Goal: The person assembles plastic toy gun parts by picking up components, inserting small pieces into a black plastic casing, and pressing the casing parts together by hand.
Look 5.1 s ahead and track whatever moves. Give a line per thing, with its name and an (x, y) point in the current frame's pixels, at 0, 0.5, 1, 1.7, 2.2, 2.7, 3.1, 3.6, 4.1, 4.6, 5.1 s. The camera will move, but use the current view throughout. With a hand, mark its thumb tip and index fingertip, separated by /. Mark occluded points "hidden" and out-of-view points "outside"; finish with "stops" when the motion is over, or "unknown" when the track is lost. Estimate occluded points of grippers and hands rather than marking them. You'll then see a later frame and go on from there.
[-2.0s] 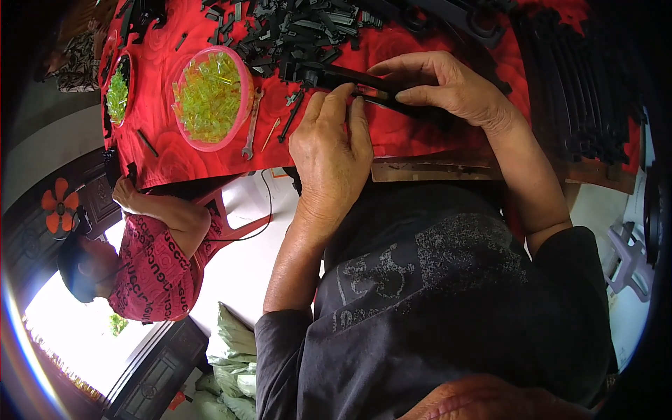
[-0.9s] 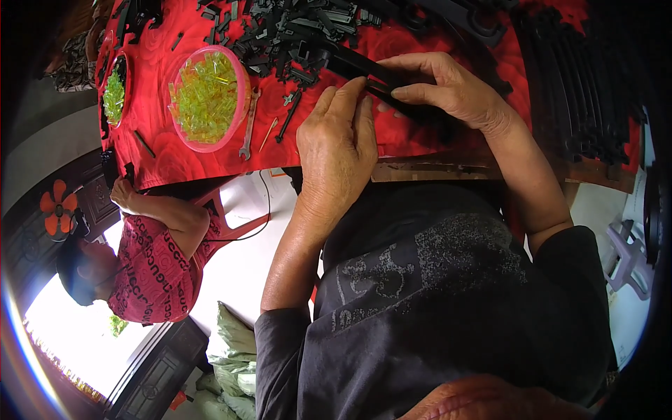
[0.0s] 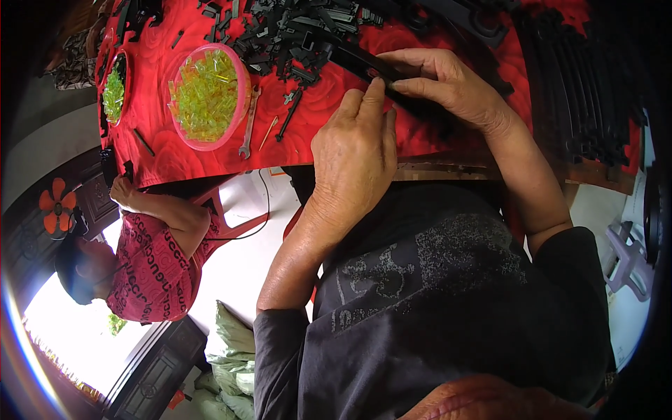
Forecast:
long black plastic casing: (382, 77) (382, 75) (380, 74) (376, 71) (371, 74) (372, 77) (374, 77) (372, 77) (375, 75) (375, 63) (376, 65)
left hand: (383, 115)/(377, 81) (388, 119)/(377, 85) (388, 115)/(376, 75) (379, 104)/(368, 73) (359, 82)/(326, 58) (361, 76)/(336, 56) (365, 79)/(332, 52) (365, 80)/(337, 56) (368, 80)/(339, 56) (382, 74)/(357, 51) (380, 81)/(342, 47)
right hand: (393, 85)/(371, 59) (393, 93)/(370, 64) (393, 92)/(370, 63) (392, 88)/(366, 55) (390, 86)/(362, 54) (388, 85)/(361, 61) (380, 98)/(369, 70) (381, 97)/(381, 88) (383, 93)/(390, 98) (385, 85)/(382, 87) (384, 84)/(383, 89)

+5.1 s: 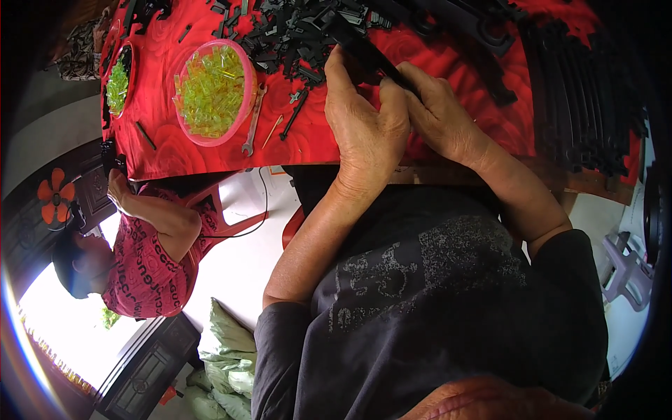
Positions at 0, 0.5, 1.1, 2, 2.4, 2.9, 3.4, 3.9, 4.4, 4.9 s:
long black plastic casing: (382, 65) (384, 71) (384, 72) (371, 76) (371, 99) (376, 117) (377, 123) (383, 111) (385, 99) (391, 99)
left hand: (386, 82)/(347, 45) (376, 80)/(363, 62) (377, 80)/(351, 57) (342, 75)/(296, 41) (342, 88)/(353, 71) (365, 119)/(359, 104) (356, 128)/(357, 115) (350, 127)/(345, 119) (369, 123)/(364, 121) (377, 125)/(369, 123)
right hand: (390, 86)/(389, 92) (391, 94)/(394, 87) (390, 95)/(392, 86) (390, 95)/(393, 102) (384, 110)/(387, 115) (388, 126)/(388, 121) (387, 131)/(383, 121) (415, 112)/(387, 79) (413, 67)/(394, 48) (410, 68)/(400, 58)

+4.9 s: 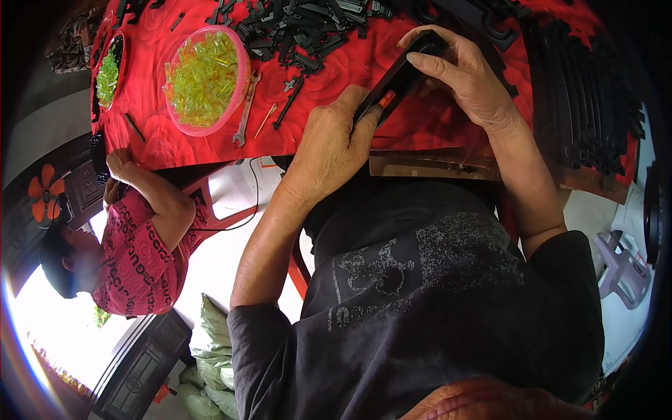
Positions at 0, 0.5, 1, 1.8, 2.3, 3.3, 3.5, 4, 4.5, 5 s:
long black plastic casing: (391, 88) (394, 86) (389, 91) (385, 86) (384, 75) (376, 74) (377, 72) stops
small black plastic insert: hidden hidden hidden hidden hidden (315, 19) (302, 42) (338, 96) hidden hidden
left hand: (375, 113)/(367, 112) (384, 105)/(373, 105) (373, 117)/(367, 106) (365, 112)/(367, 92) (363, 78)/(353, 63) (325, 22)/(312, 25) (314, 43)/(307, 49) (334, 95)/(340, 100) (342, 98)/(343, 98) (344, 95)/(342, 96)
right hand: (411, 59)/(400, 48) (407, 62)/(399, 56) (406, 63)/(397, 54) (413, 63)/(390, 53) (410, 52)/(386, 48) (399, 50)/(386, 45) (400, 51)/(388, 46) stops

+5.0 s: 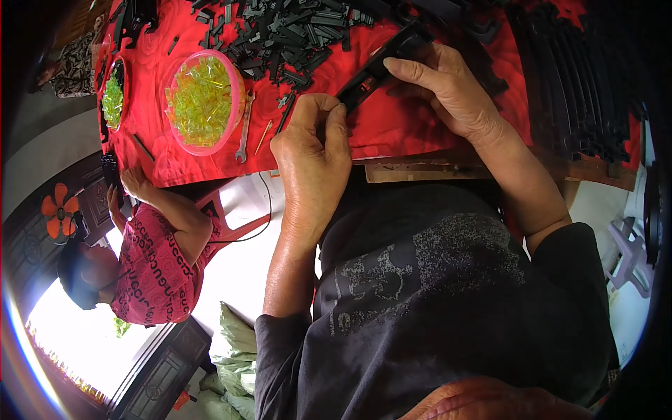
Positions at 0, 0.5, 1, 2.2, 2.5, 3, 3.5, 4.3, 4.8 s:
long black plastic casing: (364, 83) (359, 88) (353, 88) (350, 100) stops
small black plastic insert: hidden hidden hidden (332, 102) (338, 103) (346, 109) stops
left hand: (338, 111)/(336, 112) (321, 108)/(317, 106) (313, 104)/(310, 102) (320, 102)/(318, 101) (325, 105)/(323, 104) (330, 114)/(327, 113) stops
right hand: (386, 65)/(379, 62) (392, 73)/(369, 58) (409, 43)/(370, 58) (386, 95)/(361, 78) (388, 100)/(355, 77) (382, 107)/(356, 81) stops

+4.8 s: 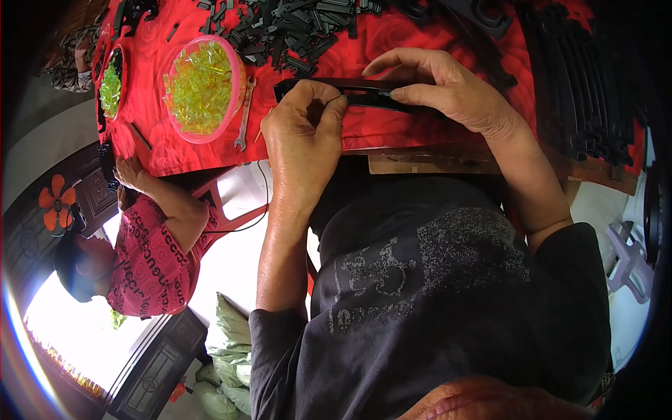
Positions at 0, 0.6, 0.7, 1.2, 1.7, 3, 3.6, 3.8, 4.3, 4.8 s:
small black plastic insert: (356, 98) (352, 95) (353, 97) (356, 98) (360, 100) (366, 102) (366, 102) (368, 102) stops
left hand: (337, 103)/(335, 101) (330, 99)/(329, 97) (332, 101)/(331, 99) (334, 101)/(332, 100) (339, 104)/(338, 101) (347, 108)/(341, 107) (348, 107)/(342, 108) (351, 107)/(343, 108) (355, 105)/(341, 104) (357, 103)/(341, 100)
right hand: (393, 97)/(363, 72) (394, 95)/(364, 71) (394, 96)/(364, 73) (395, 97)/(364, 73) (396, 98)/(365, 74) (395, 107)/(365, 76) (397, 105)/(366, 75) (398, 106)/(365, 75) stops

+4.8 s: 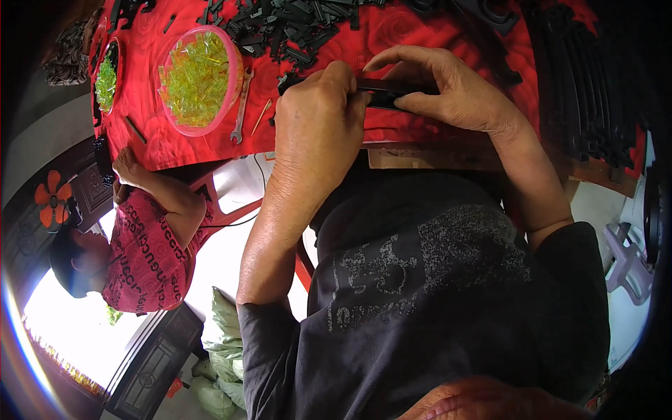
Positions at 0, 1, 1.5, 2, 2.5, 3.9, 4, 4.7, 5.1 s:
left hand: (359, 96)/(343, 93) (364, 93)/(344, 82) (324, 92)/(302, 80) (332, 109)/(309, 73) (330, 109)/(311, 81) (340, 102)/(336, 81) (342, 103)/(338, 82) (368, 103)/(358, 83) (367, 102)/(360, 85)
right hand: (400, 105)/(364, 68) (401, 106)/(364, 65) (402, 104)/(366, 69) (400, 99)/(367, 66) (395, 102)/(363, 68) (395, 99)/(372, 85) (395, 99)/(372, 85) (394, 105)/(373, 90) (393, 105)/(375, 90)

